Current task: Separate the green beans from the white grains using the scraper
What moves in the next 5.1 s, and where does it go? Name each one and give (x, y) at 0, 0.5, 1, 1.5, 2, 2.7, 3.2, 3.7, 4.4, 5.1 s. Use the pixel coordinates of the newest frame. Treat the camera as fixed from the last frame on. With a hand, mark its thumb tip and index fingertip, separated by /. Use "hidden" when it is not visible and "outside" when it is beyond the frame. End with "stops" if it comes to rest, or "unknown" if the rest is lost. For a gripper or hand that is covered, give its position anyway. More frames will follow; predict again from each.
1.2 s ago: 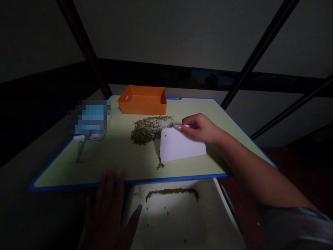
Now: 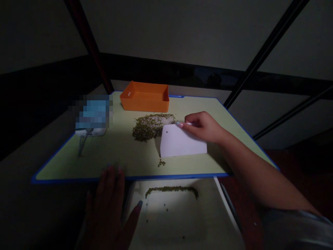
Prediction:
right hand: (175, 125)/(194, 131) (175, 126)/(192, 132) (174, 131)/(193, 134) (175, 131)/(194, 134) (174, 131)/(192, 135) (175, 132)/(194, 134) (175, 131)/(193, 134) (177, 130)/(195, 133) (174, 132)/(192, 133) (180, 131)/(198, 130)

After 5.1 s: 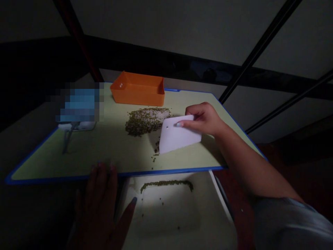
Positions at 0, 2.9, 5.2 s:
white plastic scraper: (180, 134) (187, 145) (181, 145)
right hand: (176, 126)/(194, 124) (188, 134)/(203, 144) (183, 133)/(196, 143)

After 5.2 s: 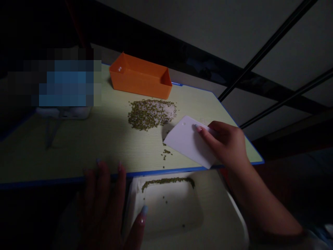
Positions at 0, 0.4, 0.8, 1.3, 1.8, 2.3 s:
white plastic scraper: (192, 142) (186, 136) (175, 133) (173, 140) (175, 148) (178, 149)
small cluster of green beans: (166, 152) (165, 152) (166, 152) (167, 161) (168, 170) (168, 175)
right hand: (196, 129)/(208, 141) (188, 125)/(202, 134) (175, 121)/(193, 129) (167, 130)/(190, 132) (169, 136)/(190, 140) (172, 138)/(193, 140)

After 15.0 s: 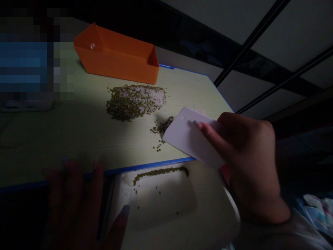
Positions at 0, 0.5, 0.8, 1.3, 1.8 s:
white plastic scraper: (195, 137) (189, 138) (185, 136) (172, 130) (171, 138)
small cluster of green beans: (162, 129) (157, 132) (156, 134) (156, 151) (157, 162)
right hand: (199, 127)/(227, 144) (193, 128)/(222, 145) (189, 127)/(215, 143) (169, 122)/(192, 125) (168, 130)/(195, 130)

